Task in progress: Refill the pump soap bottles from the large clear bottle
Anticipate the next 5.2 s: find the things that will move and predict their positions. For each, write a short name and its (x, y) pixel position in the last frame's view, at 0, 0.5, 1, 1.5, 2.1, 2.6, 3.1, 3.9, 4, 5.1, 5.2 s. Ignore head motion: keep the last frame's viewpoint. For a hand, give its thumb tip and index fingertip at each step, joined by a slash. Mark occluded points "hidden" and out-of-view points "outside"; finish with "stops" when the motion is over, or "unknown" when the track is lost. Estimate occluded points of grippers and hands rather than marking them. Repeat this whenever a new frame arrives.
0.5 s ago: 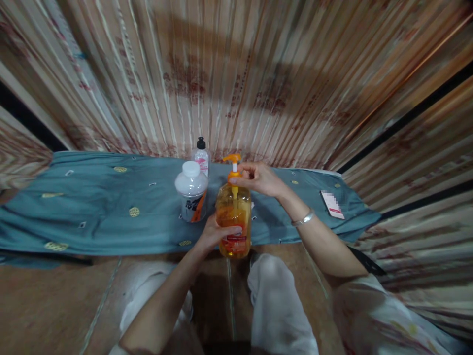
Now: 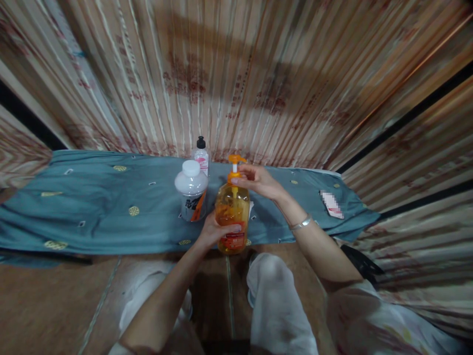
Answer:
orange pump head with tube: (236, 168) (236, 168) (237, 167) (234, 166) (234, 164) (246, 146) (278, 113) (239, 159) (237, 161) (229, 175) (229, 175)
right hand: (230, 182)/(232, 179) (232, 181)/(234, 176) (229, 178)/(232, 175) (226, 178)/(230, 177) (229, 176)/(230, 176) (240, 156)/(237, 158) (272, 120)/(267, 127) unknown

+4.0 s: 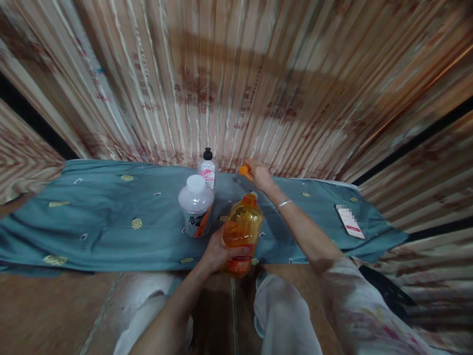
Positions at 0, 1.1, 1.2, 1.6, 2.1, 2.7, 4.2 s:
orange soap bottle: (242, 233) (244, 232) (245, 232) (244, 214) (237, 192) (233, 195) (232, 196)
orange pump head with tube: (245, 172) (237, 188) (237, 188) (237, 188) hidden hidden hidden
left hand: (249, 251)/(240, 229) (252, 249)/(241, 222) (251, 250)/(240, 221) (245, 247)/(227, 214) (241, 246)/(229, 224) (221, 236)/(216, 215) (212, 213)/(188, 194)
right hand: (242, 170)/(242, 164) (258, 227)/(250, 203) (250, 234)/(249, 206) (247, 216)/(251, 194) (239, 187)/(249, 170) (230, 198)/(248, 174) (201, 191)/(191, 189)

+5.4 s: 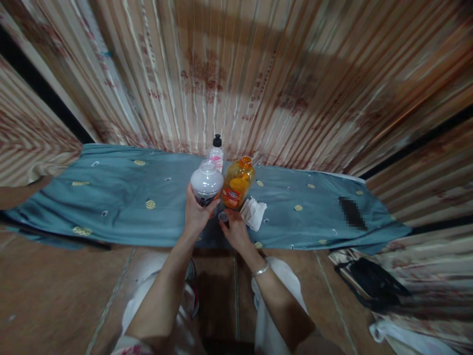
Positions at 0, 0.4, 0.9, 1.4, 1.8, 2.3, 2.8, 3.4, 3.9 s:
large clear bottle with orange and black label: (207, 185) (207, 184) (207, 183) (208, 183) (208, 184) (209, 183) (207, 186) (206, 187) (247, 198)
left hand: (219, 199)/(195, 180) (220, 199)/(193, 178) (220, 199)/(193, 179) (220, 198)/(198, 184) (222, 200)/(199, 185) (223, 200)/(202, 185) (220, 202)/(201, 189) (219, 205)/(196, 189) (239, 220)/(224, 191)
right hand: (221, 221)/(222, 208) (219, 221)/(222, 204) (210, 213)/(221, 188) (201, 209)/(211, 187) (200, 209)/(211, 189) (203, 209)/(216, 188) (203, 217)/(216, 189) (199, 218)/(213, 189) (223, 225)/(235, 202)

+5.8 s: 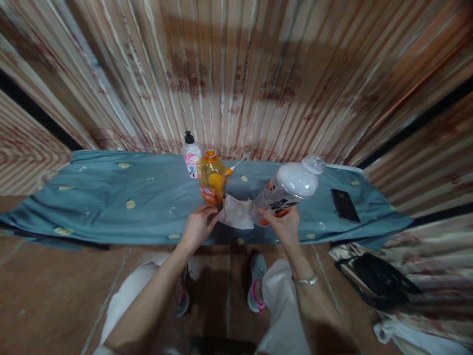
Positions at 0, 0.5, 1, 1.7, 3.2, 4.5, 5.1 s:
large clear bottle with orange and black label: (288, 190) (281, 192) (284, 191) (283, 205) (286, 195) (289, 207) (296, 206)
orange soap bottle: (212, 178) (218, 178) (223, 177) (236, 192) (232, 188) (234, 192) (236, 192)
right hand: (260, 210)/(275, 203) (254, 211)/(269, 204) (257, 211)/(273, 204) (266, 225)/(281, 213) (266, 208)/(281, 203) (283, 231)/(299, 211) (293, 229)/(309, 206)

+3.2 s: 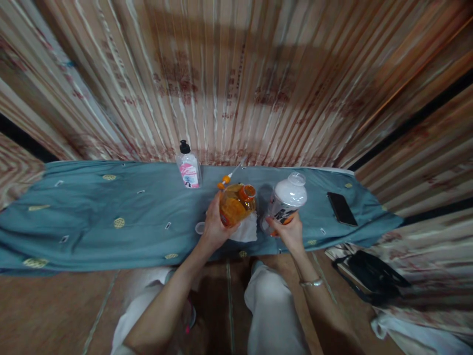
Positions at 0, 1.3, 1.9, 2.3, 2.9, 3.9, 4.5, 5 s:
large clear bottle with orange and black label: (287, 202) (292, 217) (299, 215) (302, 215) (307, 213) (312, 212) stops
orange soap bottle: (237, 204) (244, 206) (247, 205) (249, 205) (252, 203) stops
left hand: (237, 222)/(221, 191) (244, 222)/(226, 194) (244, 222)/(229, 194) (245, 222)/(231, 194) (247, 220)/(233, 192) stops
right hand: (268, 218)/(282, 211) (289, 243)/(302, 220) (299, 241)/(312, 214) (303, 241)/(315, 215) (311, 241)/(323, 211) (318, 238)/(327, 207) (321, 239)/(330, 207) (323, 237)/(331, 208)

